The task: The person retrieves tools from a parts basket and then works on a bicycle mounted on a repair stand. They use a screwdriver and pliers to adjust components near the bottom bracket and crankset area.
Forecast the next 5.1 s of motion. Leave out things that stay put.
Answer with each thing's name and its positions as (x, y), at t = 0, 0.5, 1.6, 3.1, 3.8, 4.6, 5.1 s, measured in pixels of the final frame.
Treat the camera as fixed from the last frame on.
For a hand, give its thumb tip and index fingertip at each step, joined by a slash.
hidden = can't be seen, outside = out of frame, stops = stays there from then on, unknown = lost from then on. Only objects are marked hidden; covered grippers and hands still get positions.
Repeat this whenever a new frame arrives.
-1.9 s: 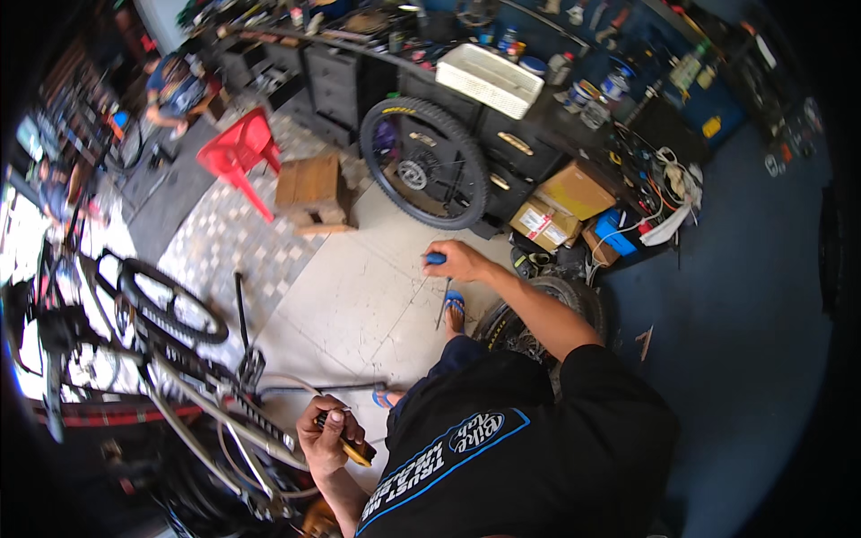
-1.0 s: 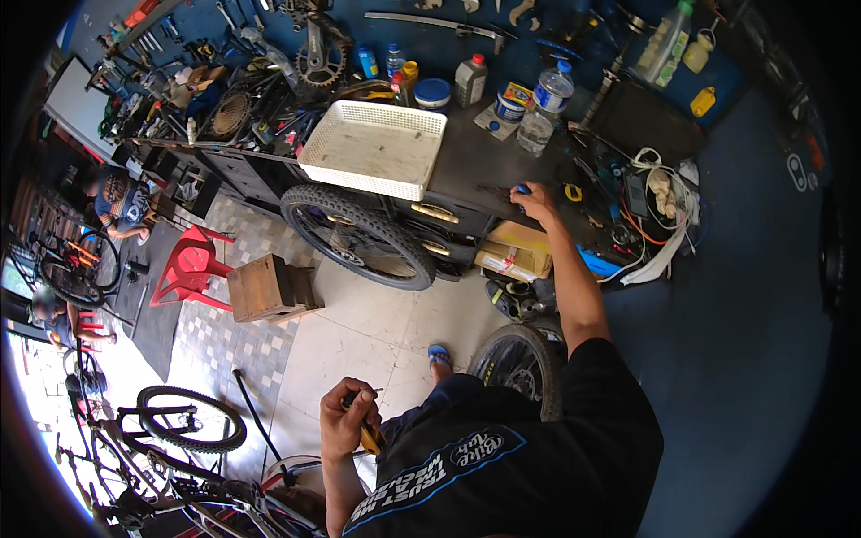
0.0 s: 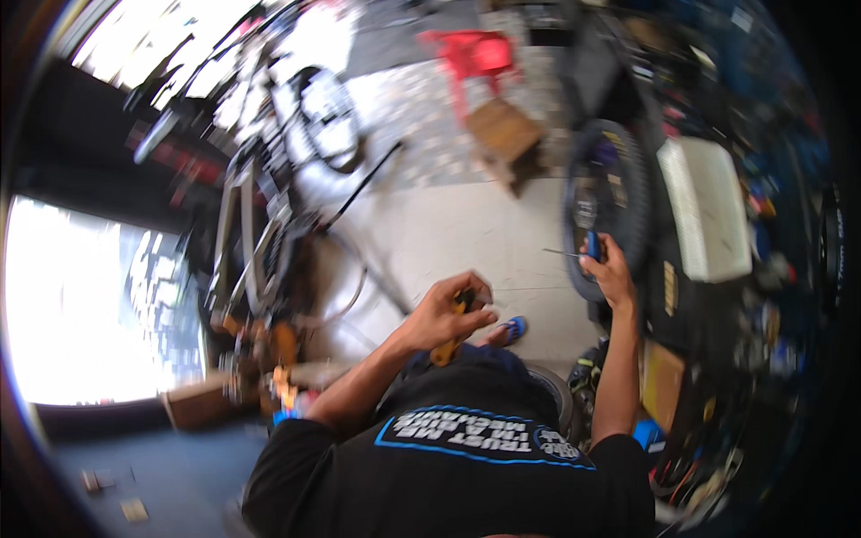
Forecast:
blue-handled T-shaped driver: (591, 247) (378, 297) (319, 290) (374, 286) (569, 307) (720, 282) hidden
yellow folding hex key set: (452, 330) (252, 352) (283, 336) hidden (514, 303) (637, 265) (682, 283)
left hand: (487, 311)/(477, 307) (245, 326)/(251, 322) (284, 305)/(287, 302) (296, 331)/(297, 340) (564, 290)/(552, 293) (680, 253)/(661, 263) (695, 222)/(694, 252)
right hand: (581, 257)/(587, 243) (368, 307)/(365, 298) (308, 295)/(308, 293) (363, 296)/(364, 294) (552, 299)/(568, 292) (716, 277)/(728, 275) (691, 329)/(704, 327)

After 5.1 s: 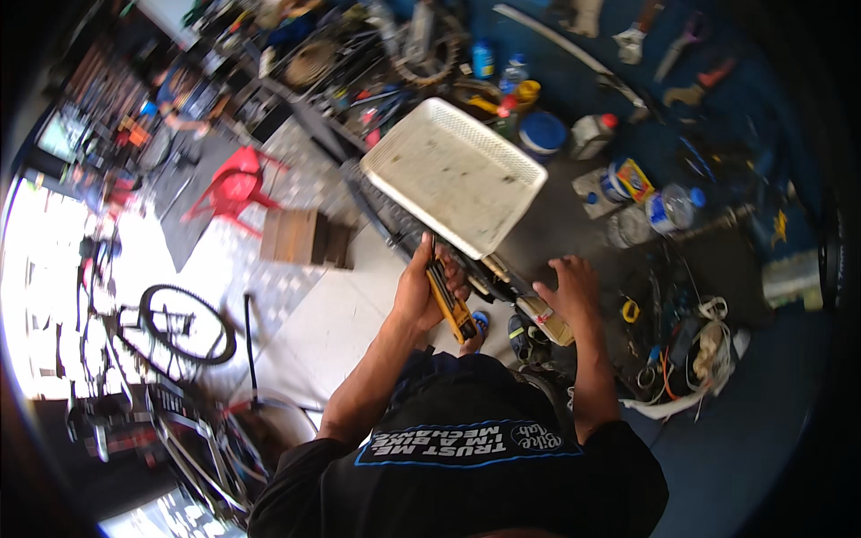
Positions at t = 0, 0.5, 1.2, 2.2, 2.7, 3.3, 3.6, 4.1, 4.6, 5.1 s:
yellow folding hex key set: (451, 300) (327, 389) (268, 472) (273, 473) (282, 477) (281, 490) (289, 493) (295, 493) (273, 482) (277, 482)
left hand: (421, 234)/(442, 261) (319, 378)/(291, 365) (282, 480)/(257, 475) (242, 501)/(248, 497) (241, 488)/(247, 480) (242, 485)/(251, 474) (246, 491)/(250, 478) (249, 490)/(258, 482) (248, 490)/(257, 482) (264, 498)/(257, 488)
right hand: (533, 288)/(549, 270) (327, 351)/(316, 378) (264, 476)/(268, 472) (259, 477)/(261, 473) (268, 485)/(274, 479) (269, 498)/(274, 492) (275, 499)/(284, 495) (283, 495)/(290, 493) (275, 479)/(270, 477) (286, 486)/(271, 480)

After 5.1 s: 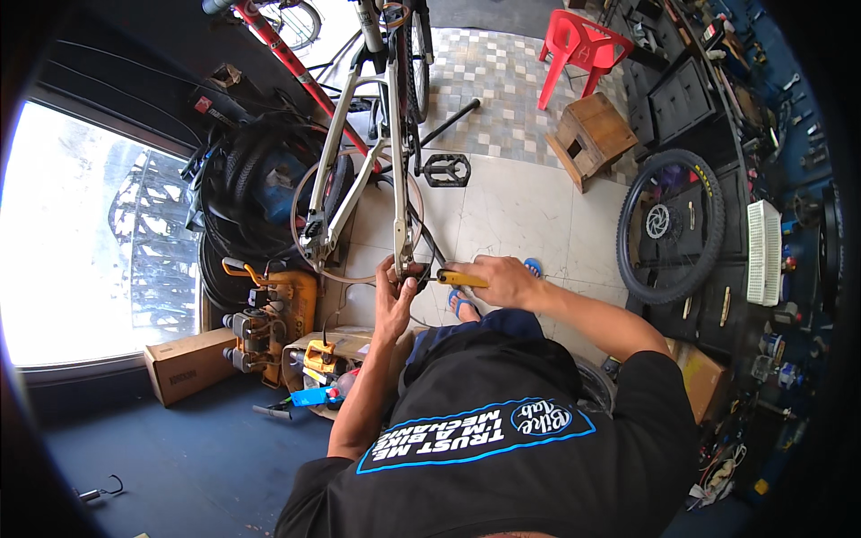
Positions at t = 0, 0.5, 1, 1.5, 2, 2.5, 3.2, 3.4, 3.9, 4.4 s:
yellow folding hex key set: (463, 278) (458, 280) (468, 289) (454, 283) (444, 289) (452, 300) (466, 287) (460, 290) (467, 279) (467, 275)
left hand: (412, 279)/(397, 257) (416, 289)/(392, 263) (410, 291)/(395, 275) (410, 290)/(394, 274) (402, 294)/(385, 283) (394, 298)/(382, 289) (406, 306)/(381, 279) (414, 302)/(391, 275) (422, 298)/(401, 270) (424, 298)/(404, 270)
right hand: (470, 294)/(453, 269) (459, 288)/(464, 273) (456, 279)/(454, 298) (453, 293)/(462, 285) (457, 295)/(458, 276) (455, 296)/(441, 304) (462, 283)/(461, 292) (473, 295)/(464, 280) (469, 287)/(467, 278) (463, 287)/(463, 266)

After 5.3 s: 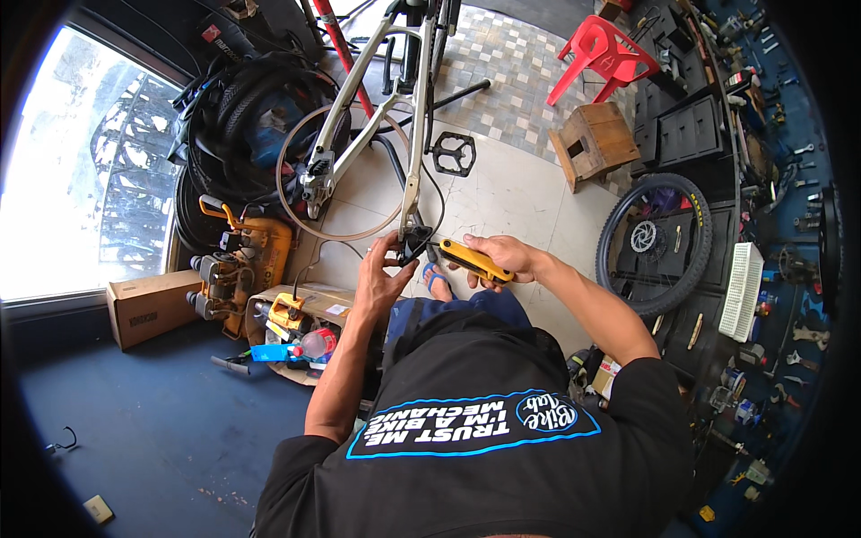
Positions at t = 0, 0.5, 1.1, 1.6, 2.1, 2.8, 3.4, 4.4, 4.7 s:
yellow folding hex key set: (475, 261) (458, 244) (470, 251) (480, 263) (465, 249) (470, 255) (490, 258) (471, 254) (469, 260)
left hand: (414, 263)/(403, 234) (425, 257)/(407, 225) (435, 249)/(421, 227) stops
right hand: (464, 240)/(456, 265) (468, 254)/(469, 235) (464, 272)/(458, 257) (466, 244)/(456, 268) (460, 261)/(462, 252) (463, 265)/(461, 245) (467, 248)/(473, 254) (457, 258)/(450, 254) (463, 263)/(461, 252)

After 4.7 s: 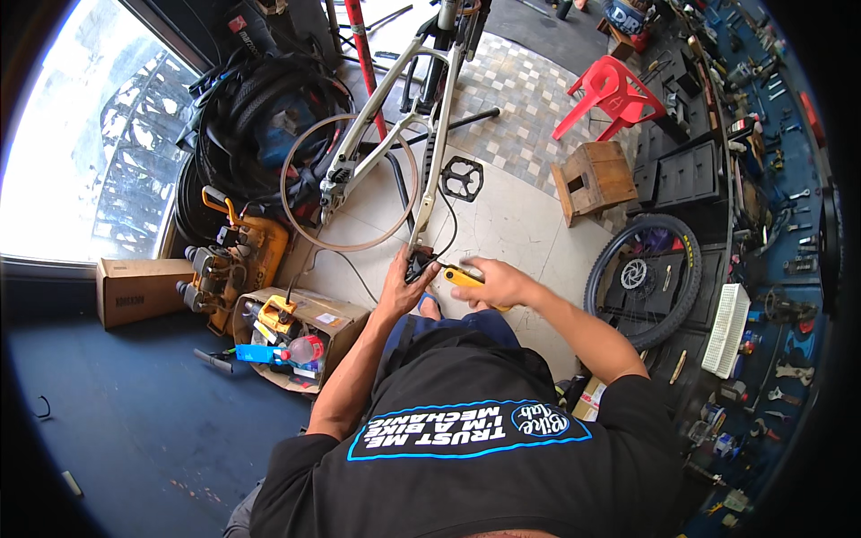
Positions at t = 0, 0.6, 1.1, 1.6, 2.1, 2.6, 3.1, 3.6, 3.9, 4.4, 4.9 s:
yellow folding hex key set: (470, 282) (470, 274) (465, 276) (472, 289) (489, 257) (521, 265) (476, 238) (479, 231) (449, 235) (447, 248) (450, 273)
black rear derailleur with cable housing: (418, 265) (420, 265) (421, 265) (422, 280) (441, 252) (429, 239) (429, 239) (429, 239) (429, 239) (443, 279) (453, 267)
left hand: (439, 266)/(427, 252) (438, 266)/(427, 252) (438, 266)/(427, 253) (433, 272)/(433, 271) (450, 266)/(440, 244) (398, 264)/(390, 256) (397, 249)/(399, 235) (410, 237)/(405, 215) (425, 196)/(417, 180) (421, 185)/(418, 175) (419, 182)/(412, 175)
right hand: (464, 285)/(462, 274) (468, 282)/(467, 268) (473, 283)/(471, 266) (472, 293)/(470, 289) (496, 267)/(497, 252) (514, 259)/(514, 242) (468, 250)/(451, 208) (460, 207)/(460, 216) (430, 206)/(424, 214) (429, 240)/(428, 249) (437, 262)/(440, 266)

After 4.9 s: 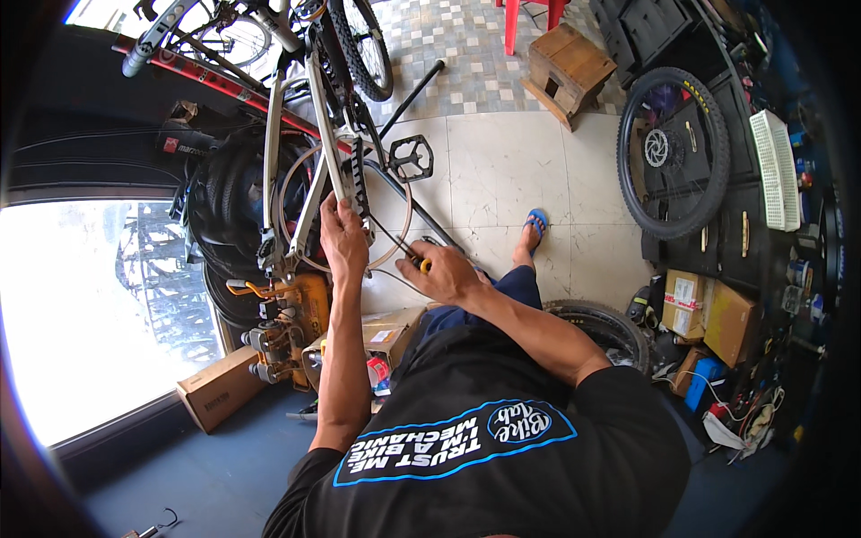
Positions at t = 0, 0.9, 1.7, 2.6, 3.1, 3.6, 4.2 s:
yellow folding hex key set: (421, 264) (409, 257) (478, 172) (459, 174) (479, 140) (485, 145) (463, 154)
black rear derailleur with cable housing: (424, 255) (437, 225) hidden (466, 147) (459, 131) (454, 120) hidden
left hand: (343, 200)/(341, 194) (355, 207)/(335, 198) (325, 182)/(338, 191) (311, 101)/(319, 102) (322, 108)/(328, 116) (343, 109)/(339, 114) (293, 115)/(299, 120)
right hand: (398, 263)/(412, 261) (393, 257)/(403, 256) (457, 165)/(468, 181) (440, 176)/(453, 184) (463, 140)/(473, 146) (456, 121)/(459, 125) (453, 128)/(454, 135)

